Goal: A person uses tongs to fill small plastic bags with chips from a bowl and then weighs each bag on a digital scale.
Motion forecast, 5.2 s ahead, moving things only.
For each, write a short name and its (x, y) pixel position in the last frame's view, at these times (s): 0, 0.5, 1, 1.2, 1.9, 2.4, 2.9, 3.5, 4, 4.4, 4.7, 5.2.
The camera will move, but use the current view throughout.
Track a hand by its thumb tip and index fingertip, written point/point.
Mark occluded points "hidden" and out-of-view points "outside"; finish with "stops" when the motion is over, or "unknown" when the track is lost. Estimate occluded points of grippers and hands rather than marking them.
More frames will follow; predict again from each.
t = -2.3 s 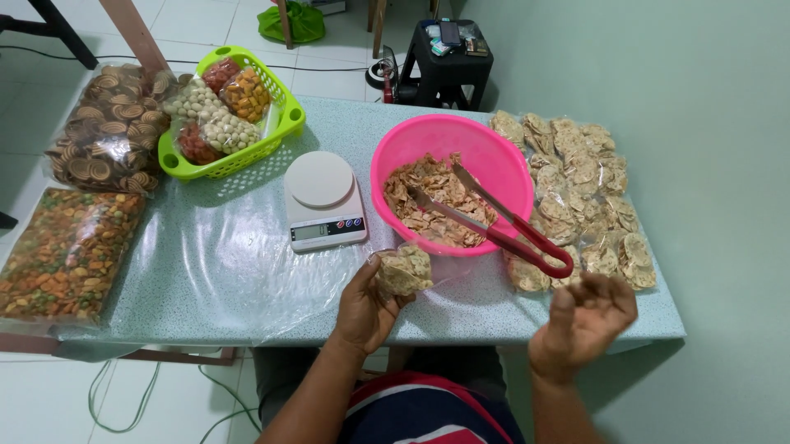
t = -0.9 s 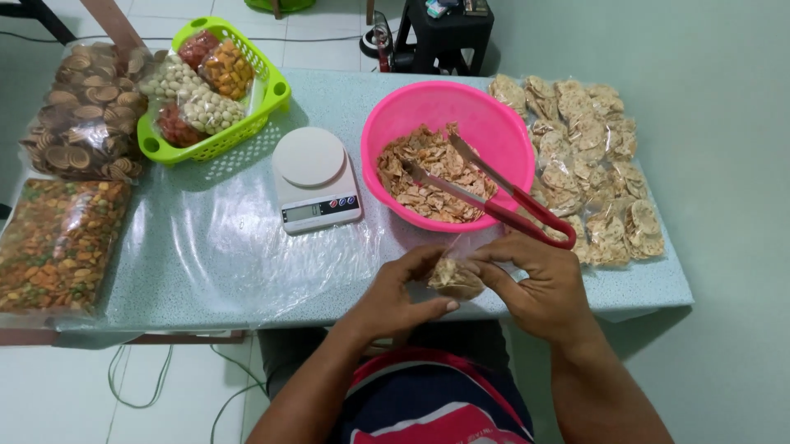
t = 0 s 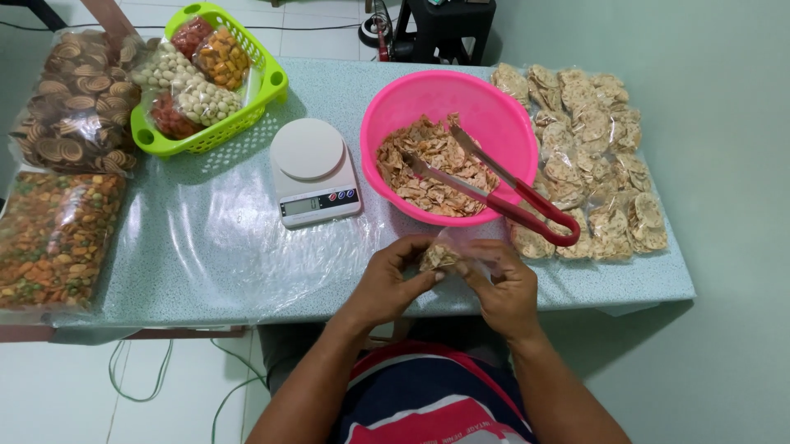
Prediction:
small clear plastic bag of chips: (442, 258) (445, 258) (445, 261) (441, 267) (299, 135) (307, 141) (296, 142) (296, 142) (305, 159) (428, 299) (451, 281) (442, 287)
left hand: (442, 279)/(444, 244) (441, 274)/(440, 245) (446, 281)/(442, 242) (450, 279)/(448, 248) (296, 131)/(289, 121) (279, 182)/(298, 160) (346, 257)/(355, 232) (384, 261)/(386, 254) (309, 187)/(310, 173) (416, 268)/(415, 265) (442, 304)/(425, 233) (447, 312)/(454, 267)
right hand: (457, 268)/(464, 250) (470, 256)/(474, 247) (469, 255)/(469, 252) (468, 262)/(469, 258) (443, 276)/(445, 261) (438, 278)/(441, 267) (436, 280)/(438, 269) (432, 280)/(435, 269) (430, 283)/(432, 272) (428, 329)/(435, 249) (433, 300)/(452, 254) (462, 283)/(464, 271)

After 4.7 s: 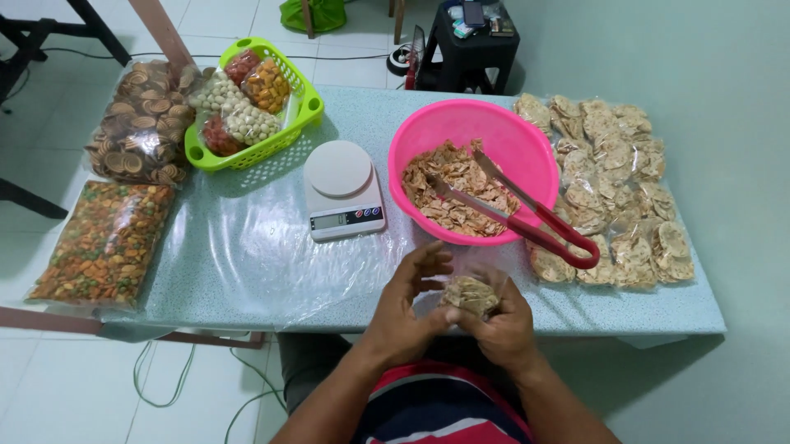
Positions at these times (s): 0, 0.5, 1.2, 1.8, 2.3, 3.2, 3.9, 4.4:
small clear plastic bag of chips: (470, 295) (461, 300) (456, 292) (454, 293) (453, 295) (452, 293) (451, 289) (452, 285)
metal tongs with red handles: (520, 213) (520, 213) (520, 213) (511, 142) (550, 149) (548, 151) (670, 188) (623, 151)
left hand: (461, 315)/(446, 247) (466, 326)/(473, 283) (460, 313)/(470, 286) (459, 314)/(471, 286) (459, 313)/(468, 284) (458, 312)/(468, 283) (460, 309)/(468, 280) (459, 310)/(467, 286)
right hand: (451, 315)/(471, 270) (481, 298)/(483, 286) (581, 286)/(624, 276) (511, 137)/(528, 124) (541, 137)/(561, 129) (538, 140)/(553, 133) (696, 165)/(710, 154) (639, 132)/(651, 126)

